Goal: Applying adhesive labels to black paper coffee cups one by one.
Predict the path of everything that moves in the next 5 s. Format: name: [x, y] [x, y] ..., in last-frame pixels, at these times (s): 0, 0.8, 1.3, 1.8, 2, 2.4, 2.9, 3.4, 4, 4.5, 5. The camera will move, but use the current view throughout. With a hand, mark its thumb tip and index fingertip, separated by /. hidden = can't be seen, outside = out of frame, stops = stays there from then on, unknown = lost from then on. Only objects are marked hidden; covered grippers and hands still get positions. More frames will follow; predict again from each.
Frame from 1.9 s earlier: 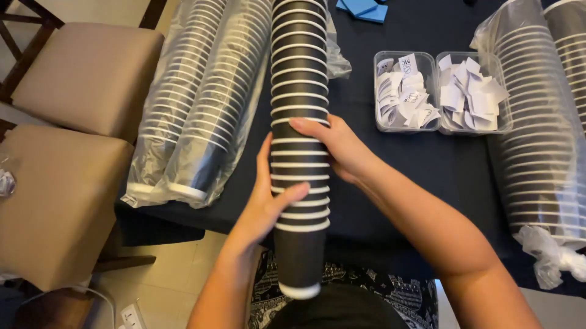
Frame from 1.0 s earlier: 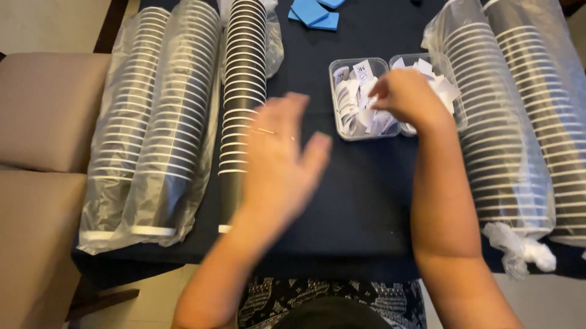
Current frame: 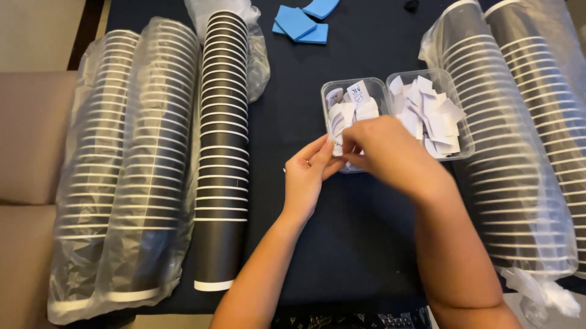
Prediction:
white MC Coffee logo label: [341, 143] [307, 140] stops
left hand: [331, 141]/[332, 134] [309, 142]/[304, 126] [321, 148]/[306, 126] stops
right hand: [351, 158]/[351, 153] [329, 159]/[328, 154] [334, 152]/[325, 149] [332, 151]/[325, 147] stops

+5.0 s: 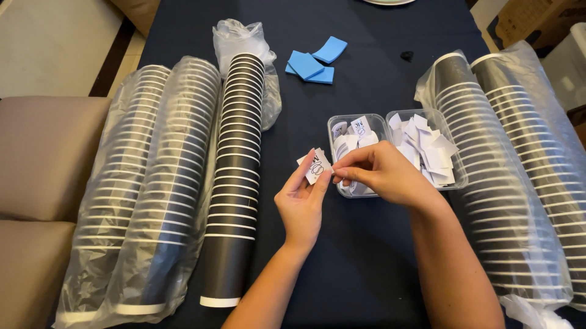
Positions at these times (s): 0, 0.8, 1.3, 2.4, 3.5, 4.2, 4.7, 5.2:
white MC Coffee logo label: [316, 166] [315, 166] [318, 166] [351, 190] stops
left hand: [330, 174]/[311, 153] [329, 173]/[310, 153] [332, 173]/[316, 155] [362, 195]/[355, 181] stops
right hand: [335, 174]/[329, 175] [336, 173]/[329, 172] [338, 174]/[332, 172] [371, 202]/[365, 201] [371, 203]/[367, 202] stops

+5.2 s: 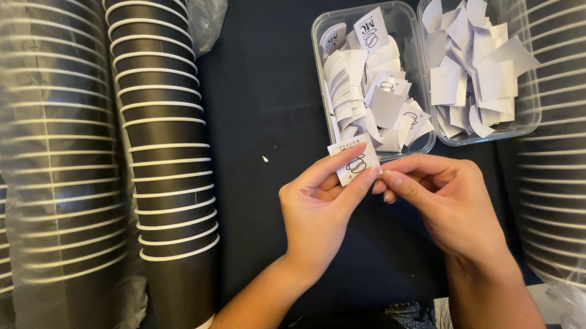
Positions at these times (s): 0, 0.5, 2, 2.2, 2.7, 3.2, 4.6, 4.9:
white MC Coffee logo label: [354, 160] [357, 159] [364, 148] [364, 147] [388, 159] [385, 173] outside outside
left hand: [374, 175]/[360, 146] [380, 179]/[368, 166] [337, 159]/[335, 155] [338, 162]/[339, 159] [371, 166]/[365, 134] [375, 173]/[379, 156] outside outside
right hand: [385, 177]/[379, 175] [386, 178]/[380, 174] [394, 159]/[392, 152] [397, 156]/[392, 150] [414, 146]/[413, 142] [401, 153]/[395, 148] outside outside

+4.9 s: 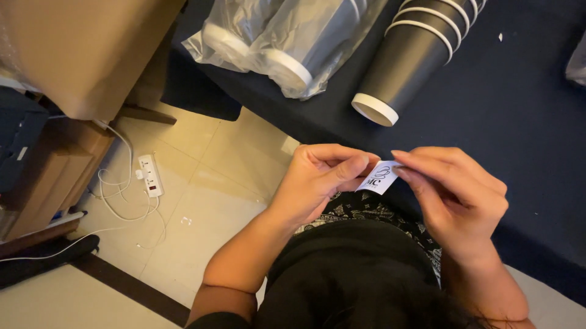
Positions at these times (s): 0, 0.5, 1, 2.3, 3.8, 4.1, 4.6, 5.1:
unwrapped stack of black paper cups: [432, 22] [432, 22] [432, 22] [432, 22] [433, 6] outside stops
black paper cup: [397, 75] [397, 75] [397, 75] [407, 77] [375, 161] [441, 176] outside outside
white MC Coffee logo label: [380, 176] [378, 184] [384, 181] hidden hidden hidden outside outside
left hand: [363, 164]/[374, 159] [372, 166]/[376, 170] [377, 158]/[379, 164] [420, 103]/[382, 42] [364, 167]/[357, 120] [426, 189]/[429, 122] outside outside
right hand: [397, 164]/[399, 157] [396, 172]/[395, 155] [401, 200]/[385, 191] outside [426, 22]/outside outside outside outside

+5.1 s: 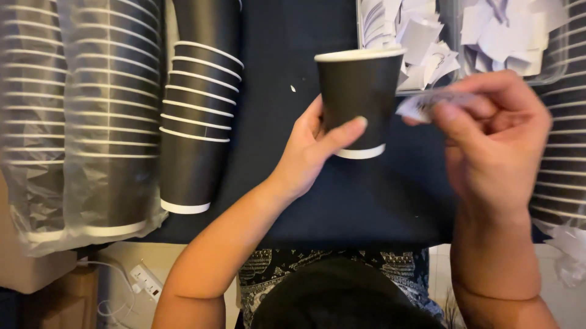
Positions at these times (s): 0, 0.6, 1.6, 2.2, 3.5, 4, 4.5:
black paper cup: [359, 101] [364, 110] [359, 111] [361, 111] [362, 123] [353, 123] [357, 129]
white MC Coffee logo label: [430, 105] [406, 114] [375, 124] [373, 125] [367, 129] [355, 126] [359, 134]
left hand: [359, 127]/[358, 89] [351, 129]/[335, 73] [359, 138]/[338, 82] [357, 130]/[337, 81] [348, 131]/[337, 86] [328, 127]/[330, 88] [332, 132]/[335, 94]
right hand: [432, 107]/[451, 90] [403, 126]/[426, 91] [383, 129]/[423, 89] [382, 130]/[420, 91] [366, 124]/[414, 91] [366, 125]/[415, 99] [390, 101]/[404, 113]

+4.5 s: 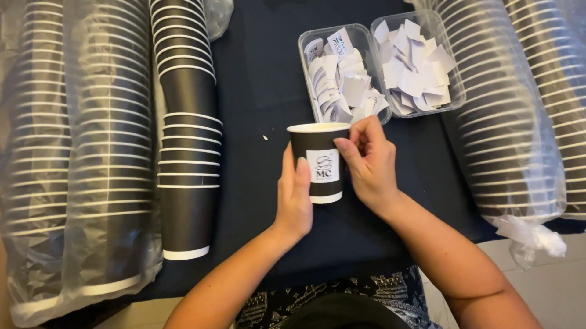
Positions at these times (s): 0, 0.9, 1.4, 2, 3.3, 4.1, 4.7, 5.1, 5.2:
black paper cup: [320, 162] [311, 157] [314, 158] [308, 155] [319, 162] [311, 157] [316, 158] [311, 157] [324, 163]
white MC Coffee logo label: [322, 165] [313, 164] [317, 165] [310, 158] [327, 176] [315, 161] [322, 168] [316, 163] [330, 172]
left hand: [299, 167]/[299, 138] [285, 157]/[294, 129] [294, 166]/[291, 136] [301, 165]/[285, 134] [320, 187]/[283, 142] [300, 165]/[286, 134] [306, 172]/[283, 135] [302, 171]/[282, 136] [313, 175]/[291, 137]
right hand: [340, 137]/[354, 144] [419, 104]/[400, 137] [318, 167]/[348, 161] [315, 162]/[337, 168] [330, 162]/[352, 178] [323, 154]/[344, 174] [328, 155]/[350, 175] [321, 165]/[346, 177] [336, 154]/[357, 171]

